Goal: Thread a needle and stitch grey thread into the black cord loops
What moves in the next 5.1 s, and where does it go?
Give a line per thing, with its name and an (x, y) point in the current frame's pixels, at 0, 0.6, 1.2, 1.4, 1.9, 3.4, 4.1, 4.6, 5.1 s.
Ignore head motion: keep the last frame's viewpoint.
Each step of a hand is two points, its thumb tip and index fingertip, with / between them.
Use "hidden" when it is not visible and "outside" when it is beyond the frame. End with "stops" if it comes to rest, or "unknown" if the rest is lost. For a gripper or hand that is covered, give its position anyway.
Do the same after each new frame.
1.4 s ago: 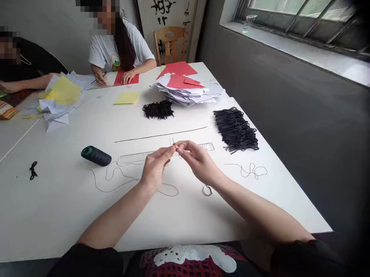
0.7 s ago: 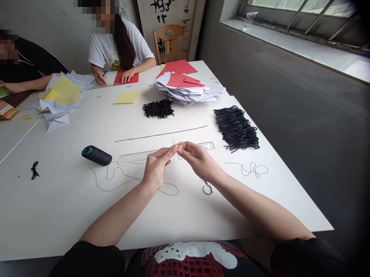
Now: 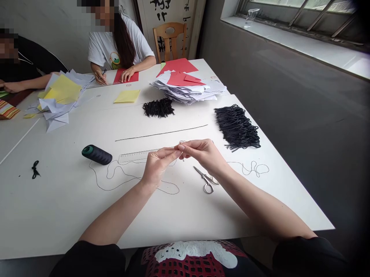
length of black cord: (180, 148) (182, 151) (173, 156) (174, 155) (182, 147) (216, 135) (216, 137) (196, 144) (189, 147)
thin grey thread: (124, 182) (124, 181) (124, 181) (124, 181) (124, 181) (150, 185) stops
left hand: (182, 150)/(185, 156) (181, 150)/(189, 148) (175, 148)/(177, 155) (175, 148)/(175, 157) (176, 149)/(176, 156) (167, 165)/(165, 170) (169, 173)/(167, 175) (164, 167)/(161, 168) (166, 163)/(162, 165)
right hand: (178, 147)/(175, 151) (180, 147)/(177, 148) (175, 150)/(171, 147) (175, 149)/(171, 146) (191, 132)/(188, 133) unknown

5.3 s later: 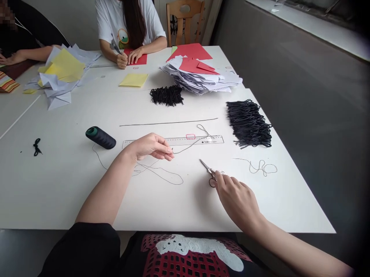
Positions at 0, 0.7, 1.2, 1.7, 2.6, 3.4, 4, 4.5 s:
small silver scissors: (210, 172) (178, 172) (177, 172) (197, 171) hidden (220, 177) stops
length of black cord: (200, 138) (199, 139) (199, 139) (198, 139) (184, 133) (185, 132) (182, 130) (186, 130)
thin grey thread: (156, 173) (153, 172) (153, 172) (154, 172) (154, 172) (150, 169) (172, 166) (168, 162)
left hand: (174, 152)/(170, 154) (176, 153)/(173, 156) (176, 153)/(174, 156) (175, 153)/(173, 156) (142, 114)/(142, 116) (164, 123)/(157, 122) (182, 131)/(182, 135) (186, 134)/(185, 138)
right hand: (220, 181)/(216, 177) (178, 179)/(182, 185) (176, 179)/(181, 184) (201, 178)/(199, 174) (207, 165)/(207, 164) (164, 150)/(164, 153) (188, 126)/(189, 131) (188, 126)/(188, 132)

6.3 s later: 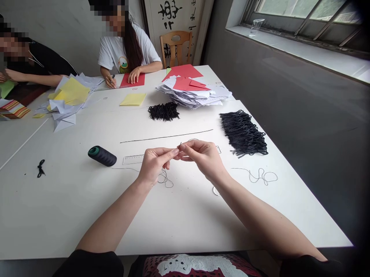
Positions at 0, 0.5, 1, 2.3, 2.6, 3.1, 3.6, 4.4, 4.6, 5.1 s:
length of black cord: (180, 146) (178, 149) (190, 141) hidden (195, 172) (201, 147) (208, 146) (217, 141) (217, 141) (200, 152)
thin grey thread: (165, 178) (165, 179) (165, 178) hidden (160, 224) (153, 194) (152, 192) (148, 193) (147, 194) (146, 197)
left hand: (178, 150)/(179, 153) (177, 149)/(178, 152) (177, 150)/(178, 153) (133, 177)/(132, 165) (204, 158)/(204, 153) (181, 175)/(179, 178) (179, 178)/(178, 180) (176, 178)/(174, 180) (175, 178)/(173, 180) (168, 175)/(167, 178)

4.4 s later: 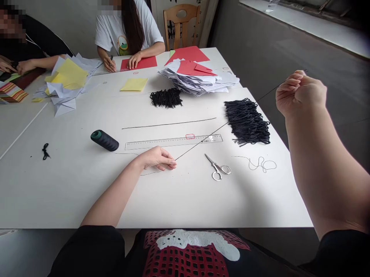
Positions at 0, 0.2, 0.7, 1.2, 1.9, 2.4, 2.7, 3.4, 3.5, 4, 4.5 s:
small silver scissors: (217, 167) (217, 167) (217, 167) (214, 166) (213, 171) (188, 171) (176, 179) (177, 178) (177, 178) (186, 184) (201, 170)
length of black cord: (220, 129) (220, 128) (201, 139) (200, 140) (199, 140) (199, 140) (199, 140) (199, 140) (200, 140) (199, 140) (190, 137)
thin grey thread: (150, 173) (150, 173) (149, 175) (146, 175) (142, 177) (141, 176) stops
left hand: (178, 162)/(175, 164) (177, 163)/(174, 164) (170, 159)/(169, 162) (168, 157)/(167, 160) (169, 156)/(166, 160) (169, 157)/(167, 161) (170, 160)/(168, 164) (170, 162)/(169, 166) (170, 162)/(169, 166) (169, 158)/(168, 161) (129, 132)/(122, 119)
right hand: (291, 83)/(301, 73) (294, 76)/(307, 68) (230, 110)/(228, 111) (220, 175)/(222, 172) (225, 176)/(220, 175) (183, 183)/(180, 179) (171, 191)/(188, 187) (175, 188)/(185, 188) (176, 188)/(184, 189) (188, 196)/(186, 184) (203, 177)/(207, 175)

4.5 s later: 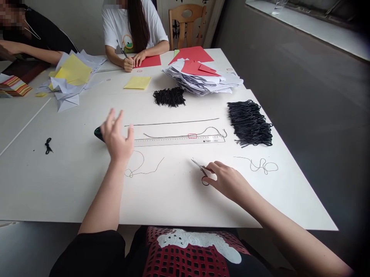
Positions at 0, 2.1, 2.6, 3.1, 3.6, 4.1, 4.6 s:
small silver scissors: (203, 169) (220, 159) stops
dark thread spool with green core: (99, 133) (94, 138) (107, 132) (110, 131) stops
thin grey thread: (142, 172) (209, 162) (190, 203) (215, 213) (187, 196) (164, 192) (161, 191)
left hand: (133, 128)/(126, 115) (80, 129)/(87, 131) (117, 127)/(106, 125) (142, 138)/(148, 137) (104, 117)/(108, 122) (131, 147)/(124, 138) (199, 155)/(195, 158)

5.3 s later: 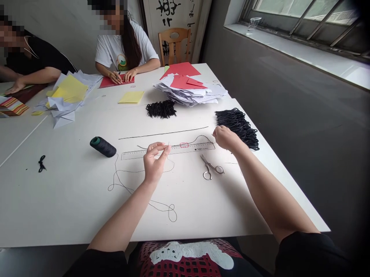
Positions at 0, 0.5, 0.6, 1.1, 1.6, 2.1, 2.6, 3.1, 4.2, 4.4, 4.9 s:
length of black cord: (190, 144) (185, 146) (184, 147) (184, 150) (181, 152) (181, 152) (180, 152) (180, 153) (208, 138) (212, 139) (207, 144)
left hand: (170, 147)/(170, 148) (185, 129)/(188, 130) (186, 131)/(189, 131) (186, 131)/(187, 131) (186, 132)/(187, 134) (188, 134)/(189, 137) (188, 134)/(190, 141) (188, 135)/(188, 141) (179, 166)/(178, 170) (178, 168)/(177, 171) (176, 165)/(173, 168)
right hand: (215, 136)/(214, 135) (191, 127)/(192, 131) (188, 127)/(189, 131) (185, 127)/(186, 133) (185, 130)/(181, 134) (185, 130)/(183, 135) (184, 131)/(180, 135) (183, 132)/(181, 137) (264, 98)/(264, 101) (281, 95)/(278, 99) (262, 98)/(256, 98)

